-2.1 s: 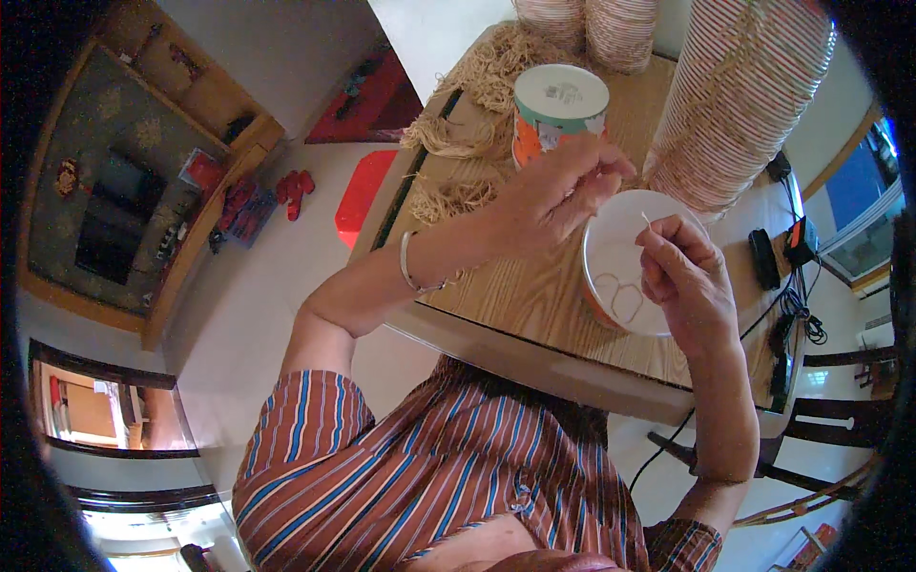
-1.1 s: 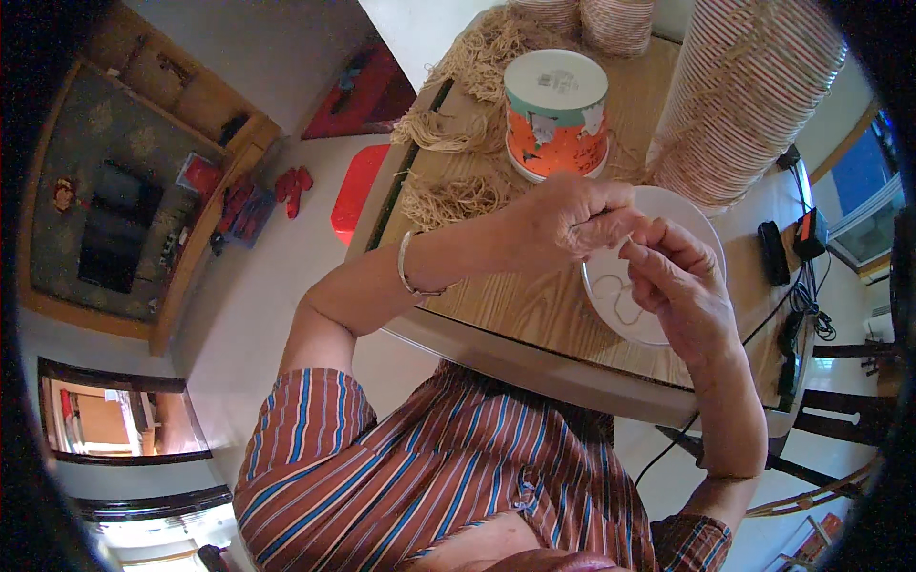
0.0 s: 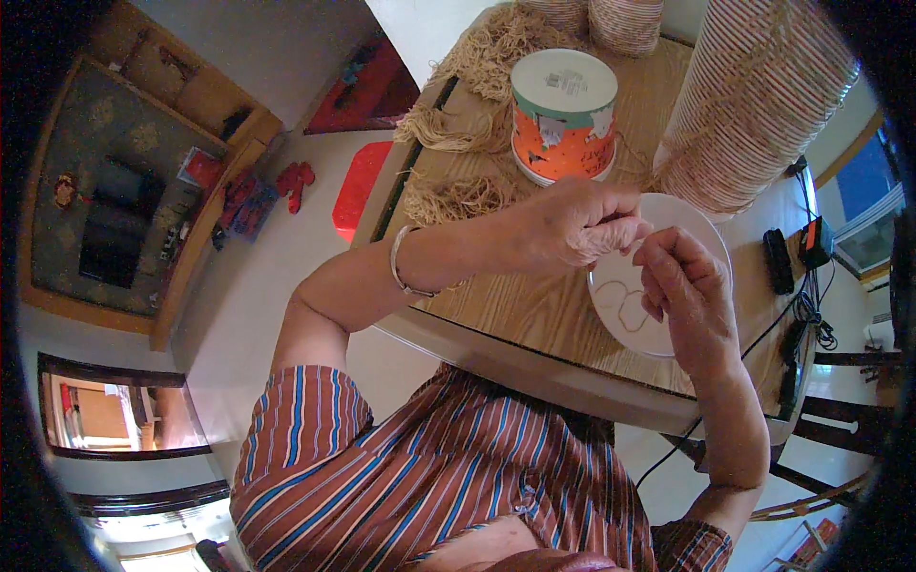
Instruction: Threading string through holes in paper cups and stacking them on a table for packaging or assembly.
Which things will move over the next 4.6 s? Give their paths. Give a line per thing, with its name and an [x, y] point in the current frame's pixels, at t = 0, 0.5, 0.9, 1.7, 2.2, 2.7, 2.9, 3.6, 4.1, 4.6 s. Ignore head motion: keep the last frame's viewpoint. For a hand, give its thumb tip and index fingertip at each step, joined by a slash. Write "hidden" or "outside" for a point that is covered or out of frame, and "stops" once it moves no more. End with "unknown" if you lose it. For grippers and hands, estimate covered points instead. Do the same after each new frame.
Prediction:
orange paper cup with white interior: [657, 275] [657, 275] [657, 275] [657, 275] [657, 275] [670, 304] [671, 314] [672, 318] stops
piece of tan string: [631, 296] [631, 295] [629, 298] [635, 307] [635, 307] [630, 306] [629, 311] [627, 314] [619, 319] [612, 316]
left hand: [636, 236]/[622, 243] [635, 238]/[621, 238] [628, 246]/[620, 242] [622, 261]/[624, 246] [603, 243]/[612, 229] [586, 291]/[623, 243] [583, 306]/[621, 252] [589, 310]/[620, 261] [589, 311]/[614, 264] [588, 311]/[597, 287]
right hand: [650, 248]/[645, 267] [652, 242]/[643, 271] [650, 244]/[644, 270] [651, 262]/[645, 267] [648, 272]/[648, 279] [634, 286]/[634, 292] [637, 292]/[633, 301] [630, 293]/[628, 301] [625, 295]/[617, 304] [622, 302]/[616, 311]

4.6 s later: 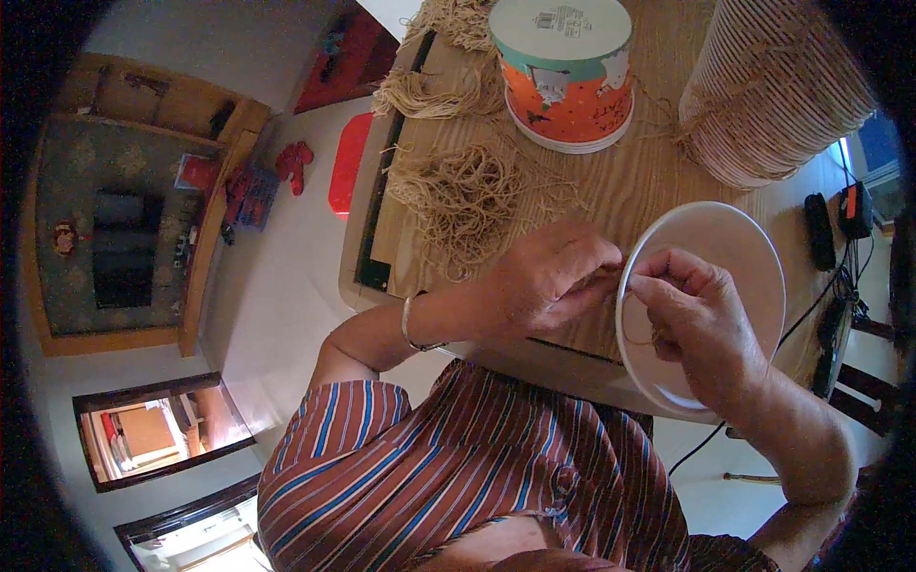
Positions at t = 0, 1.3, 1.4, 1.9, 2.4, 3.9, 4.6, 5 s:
orange paper cup with white interior: [698, 306] [680, 292] [675, 288] [678, 279] [689, 270] [690, 283] stops
piece of tan string: [630, 296] [658, 232] [652, 228] [668, 208] [662, 224] [646, 252] [650, 248] [654, 248]
left hand: [604, 288]/[612, 263] [657, 227]/[654, 212] [665, 224]/[662, 209] [671, 222]/[675, 211] [650, 230]/[669, 212] [634, 266]/[635, 250] [641, 247]/[638, 234] [639, 256]/[644, 242]
right hand: [640, 281]/[635, 290] [648, 267]/[648, 256] [654, 270]/[648, 227] [664, 247]/[666, 215] [668, 219]/[671, 246] [656, 247]/[653, 253] [657, 248]/[661, 246] [661, 243]/[666, 242]

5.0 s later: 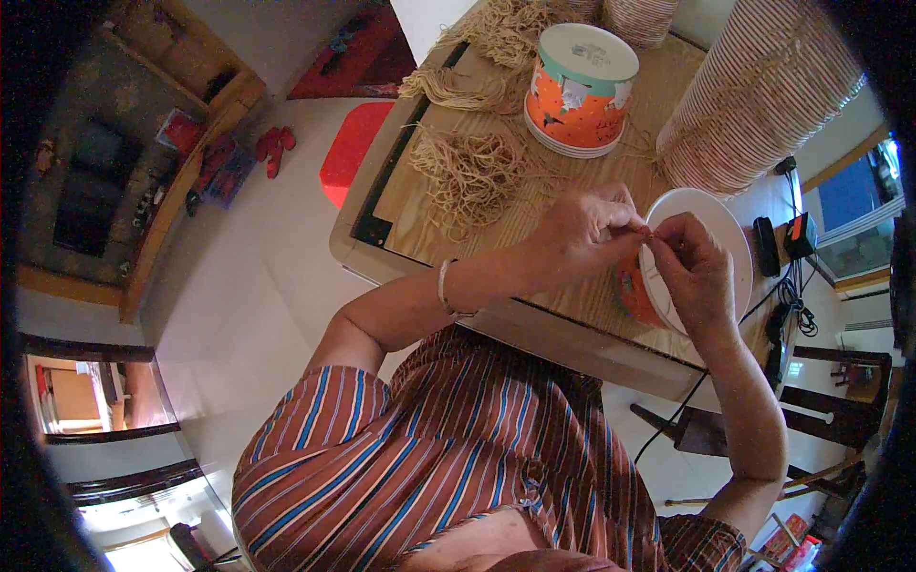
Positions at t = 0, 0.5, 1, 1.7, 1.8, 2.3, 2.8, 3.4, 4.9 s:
right hand: [654, 241]/[658, 241] [654, 245]/[659, 247] [658, 244]/[659, 235] [655, 244]/[657, 241] [654, 241]/[657, 242] [654, 243]/[655, 246] [651, 250]/[655, 247] [657, 244]/[661, 247] [676, 236]/[676, 243]

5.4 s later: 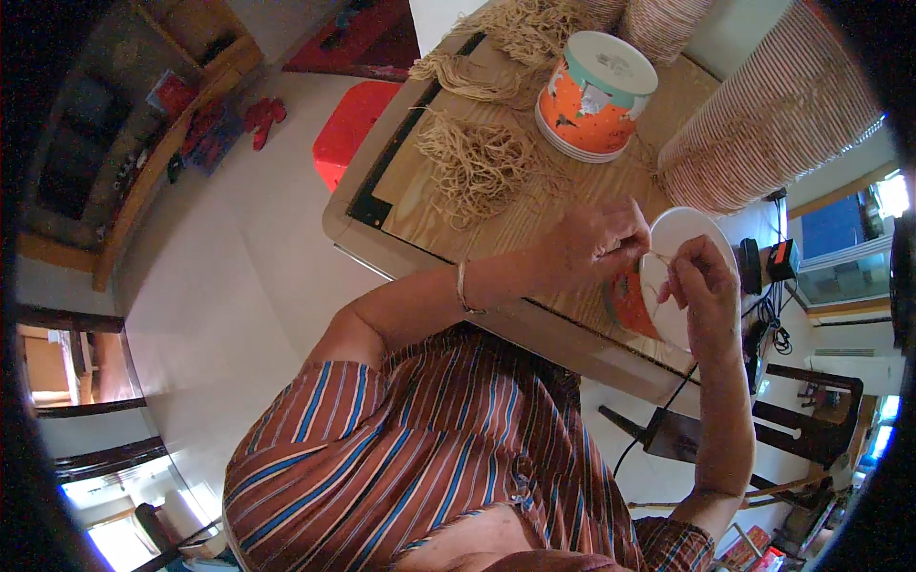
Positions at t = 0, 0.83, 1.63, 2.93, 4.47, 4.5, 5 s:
orange paper cup with white interior: [674, 280] [680, 277] [676, 283] [673, 288] [657, 266] stops
piece of tan string: [660, 259] [656, 257] [663, 267] [677, 284] [694, 301] [693, 301] [664, 275]
left hand: [637, 254]/[639, 245] [643, 261]/[641, 247] [652, 276]/[649, 263] [642, 292]/[643, 280] [668, 271]/[688, 237] [675, 250]/[690, 213] [635, 189]/[642, 180]
right hand: [676, 261]/[676, 266] [675, 255]/[676, 259] [674, 264]/[674, 262] [720, 290]/[722, 291] [741, 181]/[724, 178] [739, 184]/[722, 182] [758, 272]/[749, 274]

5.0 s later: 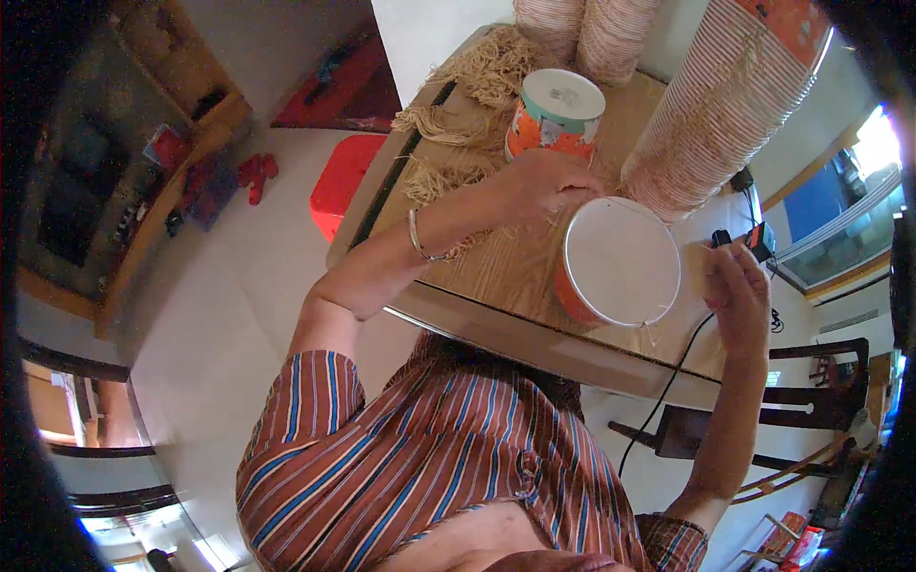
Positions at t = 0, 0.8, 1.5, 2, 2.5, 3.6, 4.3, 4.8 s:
orange paper cup with white interior: [618, 263] [618, 263] [619, 268] [639, 276] stops
piece of tan string: [630, 272] [624, 252] [637, 229] [620, 227] [623, 229] [622, 254] [617, 239] [615, 253]
left hand: [592, 201]/[598, 193] [592, 195]/[593, 185] [585, 229]/[591, 201] [629, 193]/[588, 226] [627, 210]/[616, 208] [610, 251]/[607, 239] [606, 244]/[589, 244] [611, 261]/[612, 232]
right hand: [719, 252]/[711, 256] [618, 206]/[623, 189] [644, 226]/[635, 227] [633, 231]/[626, 232] [634, 238]/[625, 242] [632, 254]/[624, 256] [618, 249]/[616, 253] [623, 253]/[619, 256]

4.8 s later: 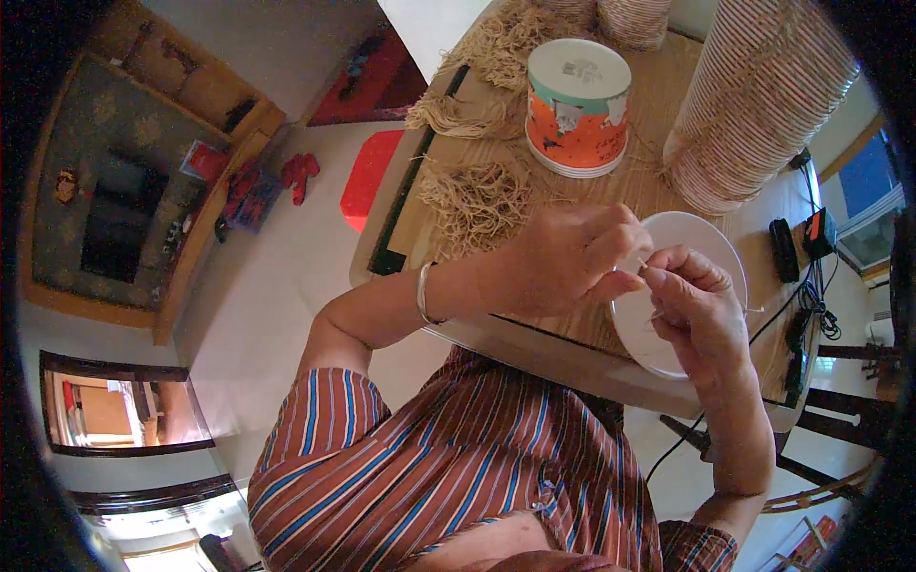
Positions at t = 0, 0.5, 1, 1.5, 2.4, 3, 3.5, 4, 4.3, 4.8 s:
piece of tan string: [644, 272] [642, 282] [643, 289] [639, 280] [636, 268] [657, 323] [650, 313] [646, 318] stops
left hand: [639, 282]/[639, 247] [631, 285]/[620, 271] [630, 278]/[623, 269] [628, 274]/[625, 269] [628, 277]/[604, 284] [590, 246]/[590, 248] [595, 280]/[609, 262] [600, 289]/[606, 271] stops
right hand: [655, 271]/[651, 273] [656, 263]/[638, 305] [657, 264]/[645, 292] [652, 277]/[649, 283] [642, 293]/[643, 287] [642, 291]/[643, 295] [634, 284]/[632, 288] [627, 285]/[624, 288] stops

